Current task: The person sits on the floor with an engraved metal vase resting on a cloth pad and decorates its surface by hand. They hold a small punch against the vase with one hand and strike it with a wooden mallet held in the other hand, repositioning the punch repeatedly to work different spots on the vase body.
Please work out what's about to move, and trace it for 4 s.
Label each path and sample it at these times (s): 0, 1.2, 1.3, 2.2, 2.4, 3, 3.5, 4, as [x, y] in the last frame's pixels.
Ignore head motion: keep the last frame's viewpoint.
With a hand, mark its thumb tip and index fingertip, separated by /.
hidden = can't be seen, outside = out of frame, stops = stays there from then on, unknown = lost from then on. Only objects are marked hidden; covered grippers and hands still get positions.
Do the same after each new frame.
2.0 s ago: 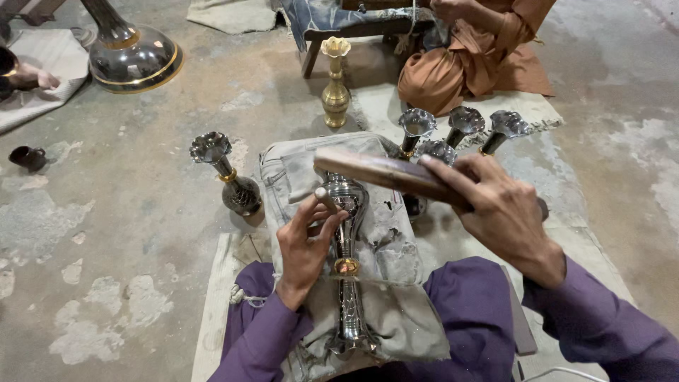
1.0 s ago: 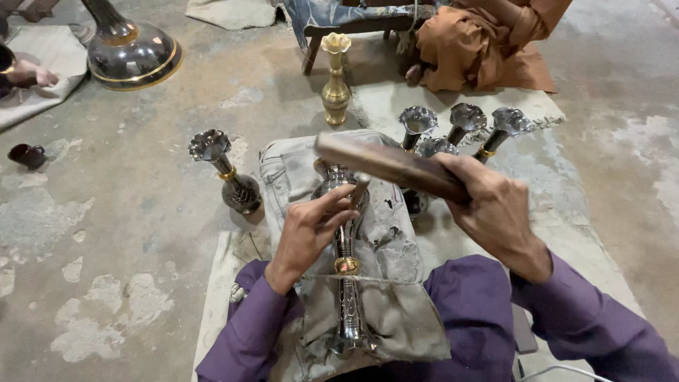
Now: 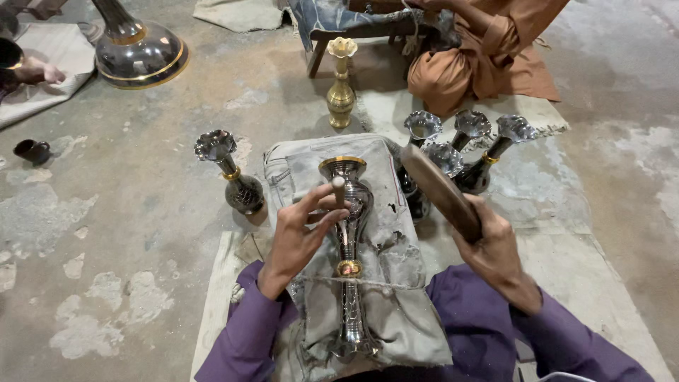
flat wooden mallet: [446, 197] [411, 158] [403, 146] [384, 155] [347, 142] [351, 351] [386, 355] [447, 251]
small engraving punch: [339, 196] [325, 197] [324, 198] [320, 201] [323, 205] [315, 254] [332, 277] [326, 192]
left hand: [342, 213]/[341, 182] [337, 215]/[322, 186] [338, 218]/[324, 191] [336, 217]/[318, 194] [336, 220]/[317, 194] [329, 266]/[314, 244] [351, 288]/[334, 266] [334, 215]/[325, 182]
right hand: [452, 224]/[458, 194] [420, 164]/[389, 134] [415, 149]/[384, 119] [400, 154]/[369, 132] [396, 160]/[357, 114] [390, 357]/[388, 327] [378, 360]/[368, 350] [394, 304]/[402, 298]

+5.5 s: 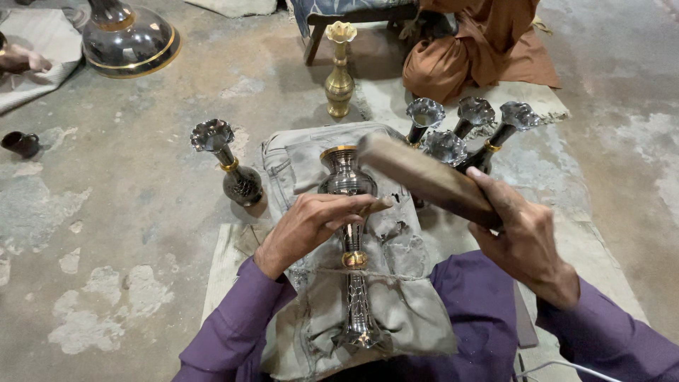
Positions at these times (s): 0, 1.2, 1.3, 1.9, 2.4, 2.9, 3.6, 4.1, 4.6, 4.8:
flat wooden mallet: [440, 186] [366, 128] [411, 147] [384, 129] [434, 165] [443, 152] [383, 123] [380, 121] [390, 142] [424, 180]
small engraving punch: [368, 209] [324, 199] [328, 203] [343, 189] [371, 201] [318, 194] [311, 201] [314, 202] [356, 191] [379, 202]
left hand: [356, 223]/[369, 198] [341, 209]/[318, 187] [340, 210]/[322, 190] [350, 209]/[341, 177] [364, 219]/[372, 188] [333, 211]/[319, 188] [328, 212]/[309, 194] [330, 212]/[308, 195] [354, 210]/[352, 183] [368, 217]/[378, 189]
right hand: [462, 211]/[464, 170] [430, 150]/[393, 108] [415, 150]/[378, 123] [443, 168]/[415, 121] [463, 200]/[459, 150] [468, 193]/[465, 141] [393, 115]/[338, 104] [364, 119]/[321, 110] [432, 163]/[407, 111] [449, 198]/[437, 166]

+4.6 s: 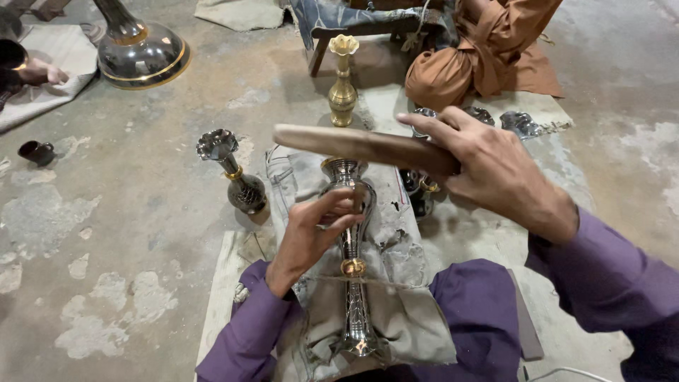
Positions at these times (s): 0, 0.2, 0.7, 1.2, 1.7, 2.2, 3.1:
flat wooden mallet: [390, 151] [426, 188] [441, 202] [446, 177] [444, 181] [429, 166] [404, 153]
small engraving punch: [358, 199] [380, 210] [383, 216] [373, 208] [343, 202] [333, 212] [351, 197]
left hand: [355, 218]/[354, 191] [368, 225]/[379, 198] [365, 229]/[382, 205] [362, 225]/[369, 196] [347, 220]/[338, 189] [343, 222]/[319, 195] [354, 219]/[346, 188]
right hand: [432, 172]/[407, 121] [451, 207]/[438, 174] [461, 221]/[466, 200] [460, 209]/[463, 184] [467, 202]/[442, 159] [435, 162]/[399, 135] [449, 187]/[421, 149]

